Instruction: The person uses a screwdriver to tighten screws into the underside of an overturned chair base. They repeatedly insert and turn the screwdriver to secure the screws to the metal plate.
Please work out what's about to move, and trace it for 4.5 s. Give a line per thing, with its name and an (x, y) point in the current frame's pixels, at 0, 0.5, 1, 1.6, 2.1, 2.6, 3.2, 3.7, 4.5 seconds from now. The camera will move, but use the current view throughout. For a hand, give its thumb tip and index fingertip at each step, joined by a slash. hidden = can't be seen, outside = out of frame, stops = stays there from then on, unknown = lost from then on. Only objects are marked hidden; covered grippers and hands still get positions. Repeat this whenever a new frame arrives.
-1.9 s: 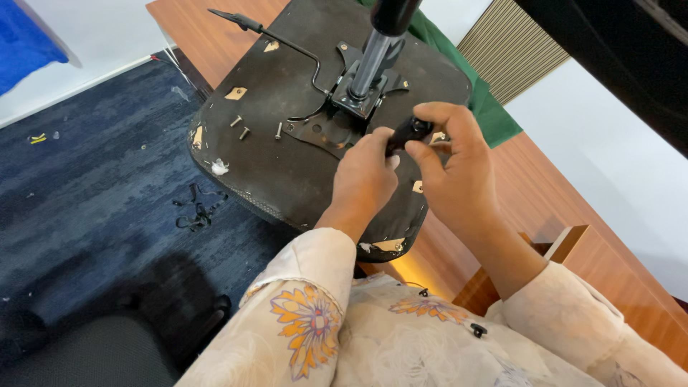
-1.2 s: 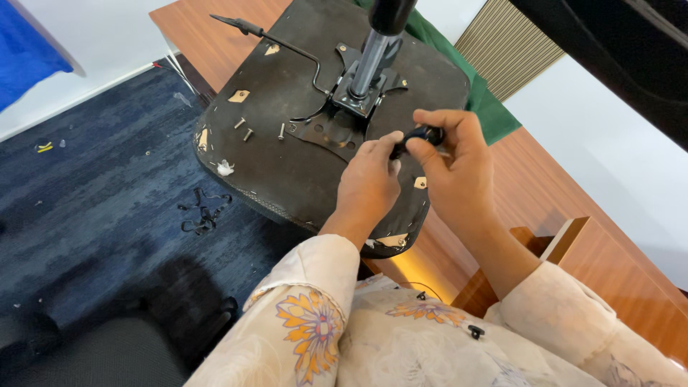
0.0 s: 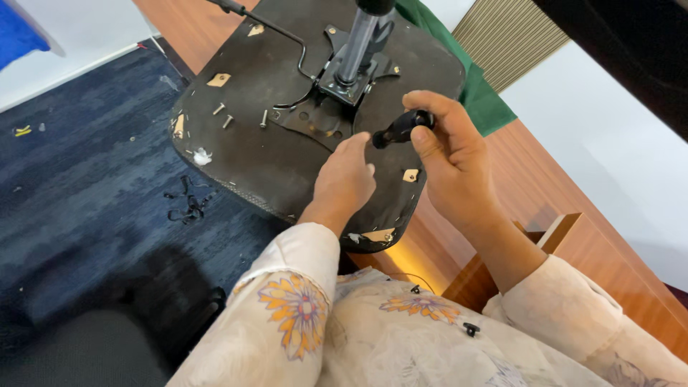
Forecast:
left hand: (371, 167)/(363, 134) (356, 178)/(355, 152) (348, 178)/(353, 150) (349, 179)/(347, 148) (347, 177)/(347, 154) (356, 176)/(350, 146) (346, 179)/(349, 148) (351, 181)/(344, 148) (378, 148)/(359, 143)
right hand: (415, 134)/(413, 103) (412, 146)/(421, 110) (406, 141)/(413, 117) (412, 128)/(415, 102) (402, 126)/(403, 102) (405, 132)/(400, 107) (388, 142)/(399, 112) (406, 136)/(406, 110) (402, 145)/(396, 117)

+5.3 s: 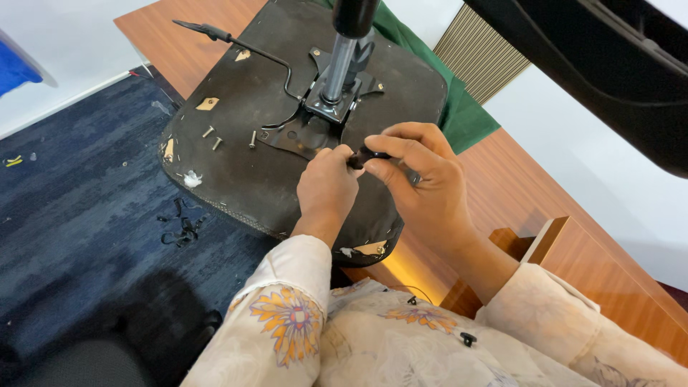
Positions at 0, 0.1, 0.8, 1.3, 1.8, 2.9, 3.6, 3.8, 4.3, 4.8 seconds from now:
left hand: (360, 166)/(351, 163) (360, 163)/(353, 155) (376, 164)/(372, 145) (381, 169)/(367, 154) (383, 167)/(359, 150) (376, 170)/(356, 158) (369, 169)/(360, 158) (375, 161)/(370, 142) (379, 166)/(364, 154) (377, 159)/(365, 146)
right hand: (375, 165)/(373, 143) (387, 160)/(377, 145) (389, 158)/(387, 141) (388, 162)/(389, 147) (389, 160)/(387, 144) (388, 159)/(390, 137) (378, 164)/(378, 140) (391, 151)/(384, 125) (372, 139)/(384, 139) (377, 153)/(374, 140)

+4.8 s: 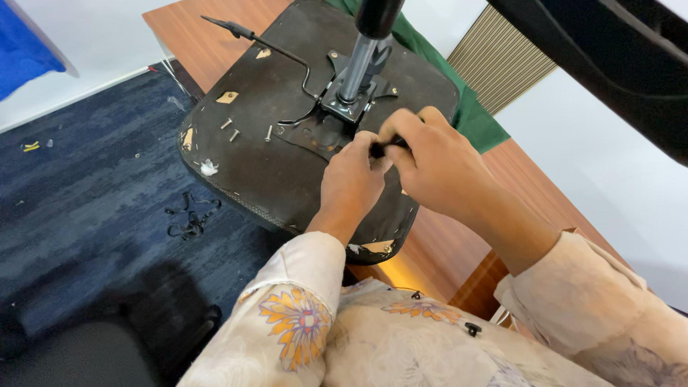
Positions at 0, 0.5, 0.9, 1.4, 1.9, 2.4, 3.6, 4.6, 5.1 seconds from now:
black-handled screwdriver: (380, 148) (379, 149) (381, 149) (375, 167) (394, 179) (405, 189) (403, 205) (395, 223) (399, 230)
silver screw: hidden hidden hidden hidden (355, 157) (354, 163) (361, 151) (305, 142) (305, 142)
left hand: (387, 156)/(376, 143) (378, 166)/(372, 149) (369, 182)/(359, 154) (365, 194)/(356, 161) (356, 212)/(354, 172) (347, 207)/(355, 168) (360, 190)/(360, 157) (318, 199)/(299, 164) (310, 197)/(241, 204)
right hand: (389, 148)/(387, 135) (398, 149)/(391, 140) (378, 150)/(392, 123) (391, 190)/(383, 185) (403, 208)/(402, 199) (427, 215)/(427, 210) (413, 235)/(420, 231) (407, 253)/(403, 225) (409, 261)/(399, 237)

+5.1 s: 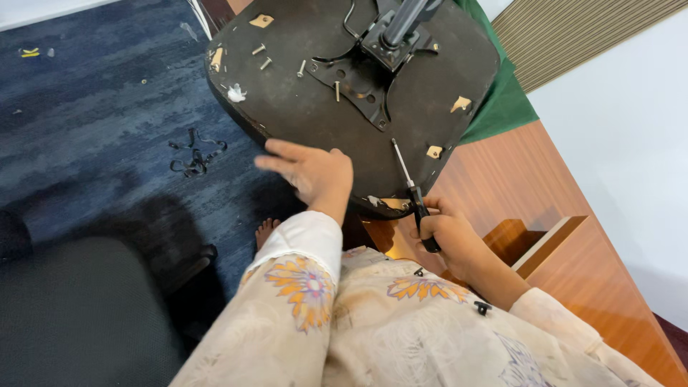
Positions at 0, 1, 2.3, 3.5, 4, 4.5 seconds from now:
black-handled screwdriver: (417, 200) (422, 198) (411, 198) (412, 207) (409, 204) (403, 159)
overturned black office chair: (353, 75) (346, 64) (356, 88) (361, 85) (370, 53) (370, 53)
left hand: (333, 152)/(263, 147) (290, 124)/(239, 119) (334, 153)/(310, 161) (346, 162)/(321, 174) (344, 163)/(315, 178) (343, 173)/(339, 165)
right hand: (423, 231)/(416, 207) (431, 225)/(425, 201) (420, 233)/(411, 205) (442, 236)/(428, 207) (439, 226)/(429, 207) (410, 162)/(426, 129)

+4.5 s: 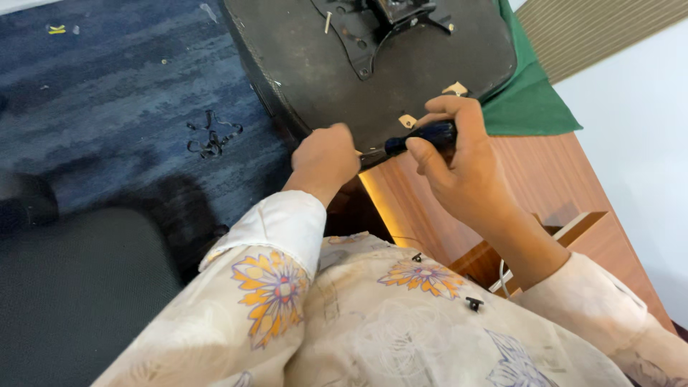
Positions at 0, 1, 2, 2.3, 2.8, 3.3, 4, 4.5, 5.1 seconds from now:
black-handled screwdriver: (406, 142) (382, 124) (382, 133) (387, 140) (384, 139) (384, 141) (383, 143) (376, 146) (382, 141)
left hand: (346, 156)/(342, 148) (358, 154)/(354, 151) (359, 157)/(354, 154) stops
right hand: (413, 142)/(431, 109) (384, 126)/(398, 97) (390, 131)/(398, 113) (369, 144)/(396, 131) (384, 142)/(403, 116) (398, 151)/(397, 116) (389, 149)/(398, 123) (380, 157)/(383, 135) (393, 145)/(399, 122)

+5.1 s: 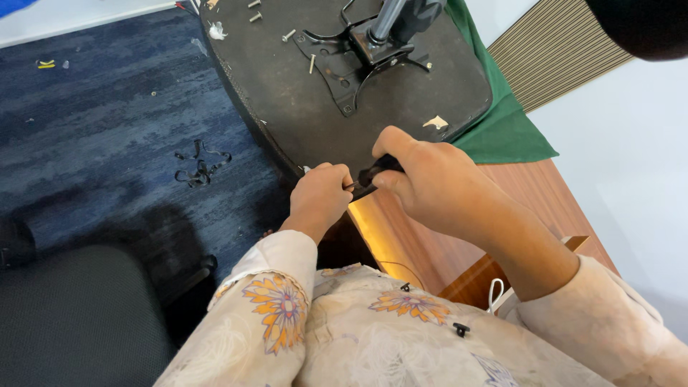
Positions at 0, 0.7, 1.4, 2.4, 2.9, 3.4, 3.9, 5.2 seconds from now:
black-handled screwdriver: (372, 172) (374, 172) (372, 177) (371, 166) (358, 173) (367, 159) (395, 155) (387, 161)
left hand: (347, 193)/(346, 188) (348, 194)/(347, 189) (350, 193)/(349, 190) (349, 193)/(347, 189) (351, 188)/(347, 183) (363, 195)/(363, 169) (400, 170)/(378, 144) (378, 172)/(372, 159)
right hand: (381, 179)/(386, 156) (379, 173)/(384, 156) (376, 186)/(373, 178) (380, 173)/(381, 138) (369, 189)/(372, 155) (398, 152)/(389, 143) (391, 147)/(400, 134) (384, 178)/(376, 150)

